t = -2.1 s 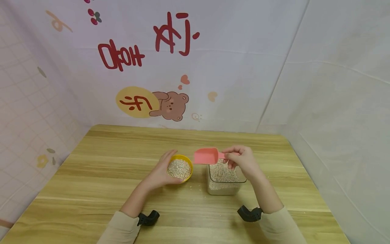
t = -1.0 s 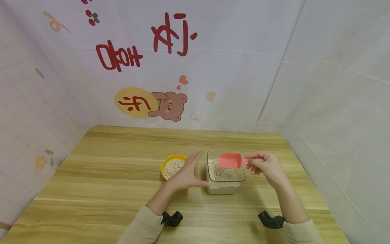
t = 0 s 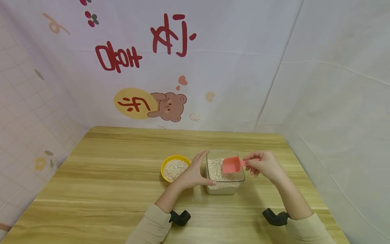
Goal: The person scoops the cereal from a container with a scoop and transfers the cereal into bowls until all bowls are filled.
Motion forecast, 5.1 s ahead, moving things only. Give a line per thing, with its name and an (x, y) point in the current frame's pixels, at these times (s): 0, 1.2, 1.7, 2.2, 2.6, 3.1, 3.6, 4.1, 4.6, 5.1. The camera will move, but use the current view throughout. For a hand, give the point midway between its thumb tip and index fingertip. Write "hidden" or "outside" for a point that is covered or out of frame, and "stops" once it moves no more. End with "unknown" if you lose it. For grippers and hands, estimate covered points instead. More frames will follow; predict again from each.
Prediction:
pink plastic scoop: (234, 165) (224, 168) (219, 167) (219, 166) (219, 166) (221, 164) (223, 163) (226, 161) (228, 159) (220, 157)
right hand: (246, 163) (232, 165) (226, 163) (226, 163) (227, 163) (231, 162) (234, 161) (238, 161) (240, 159) (233, 158)

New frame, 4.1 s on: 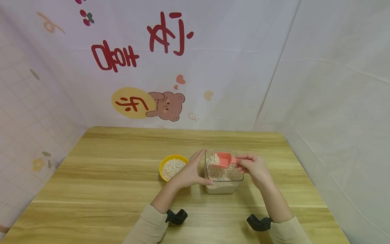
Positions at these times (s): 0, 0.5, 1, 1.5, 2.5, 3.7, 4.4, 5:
pink plastic scoop: (225, 160) (227, 158) (219, 156) (208, 157) (192, 158) (189, 155) (190, 156) (194, 156)
right hand: (236, 160) (239, 158) (232, 157) (219, 157) (203, 157) (196, 152) (200, 153) (206, 154)

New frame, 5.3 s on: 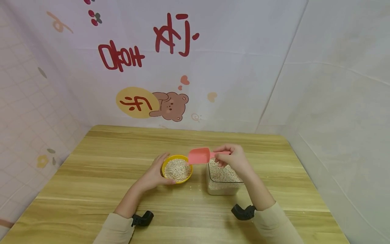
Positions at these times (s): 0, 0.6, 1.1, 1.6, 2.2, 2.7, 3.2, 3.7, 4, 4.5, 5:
pink plastic scoop: (202, 156) (215, 155) (227, 158) (232, 162) (230, 163) (227, 164) (224, 164) (220, 164) (218, 164) (220, 162) (224, 162)
left hand: (173, 167) (183, 166) (197, 165) (208, 166) (214, 166) stops
right hand: (215, 155) (229, 156) (241, 158) (245, 162) (240, 163) (238, 163) (233, 163) (227, 162) (226, 161) (230, 160) (235, 160)

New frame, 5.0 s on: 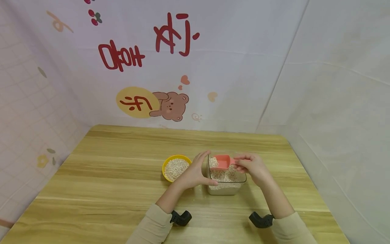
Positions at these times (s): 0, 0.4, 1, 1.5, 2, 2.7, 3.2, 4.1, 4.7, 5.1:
pink plastic scoop: (224, 162) (226, 162) (230, 161) (226, 158) (215, 159) (204, 160) (199, 158) (191, 155) (192, 153) (194, 152)
left hand: (215, 167) (215, 167) (212, 166) (201, 166) (188, 168) (175, 170) stops
right hand: (235, 160) (238, 161) (242, 161) (238, 159) (227, 159) (215, 159) (210, 156) (197, 151) (198, 149) (202, 149)

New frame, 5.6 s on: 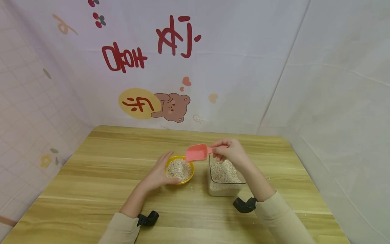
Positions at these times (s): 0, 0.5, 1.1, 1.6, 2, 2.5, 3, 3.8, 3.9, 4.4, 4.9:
pink plastic scoop: (200, 152) (214, 153) (230, 158) (232, 163) (231, 165) (227, 166) (222, 166) (221, 163) (222, 162) (225, 162) (227, 162)
left hand: (178, 166) (189, 165) (205, 168) (213, 169) (215, 169) stops
right hand: (212, 150) (228, 152) (244, 158) (244, 163) (242, 164) (237, 165) (230, 164) (230, 161) (233, 160) (236, 159) (239, 160)

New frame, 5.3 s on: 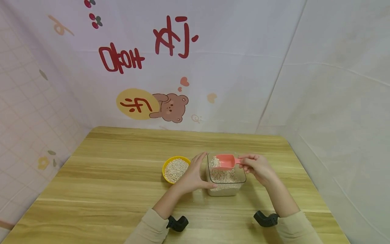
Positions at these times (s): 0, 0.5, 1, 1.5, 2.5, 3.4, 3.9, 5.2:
pink plastic scoop: (227, 161) (228, 160) (224, 158) (216, 157) (201, 158) (196, 158) (193, 158) (191, 155)
left hand: (213, 168) (209, 168) (202, 167) (192, 167) (174, 169) (172, 171) unknown
right hand: (240, 160) (241, 159) (236, 156) (228, 156) (212, 157) (206, 156) (204, 155) (197, 150)

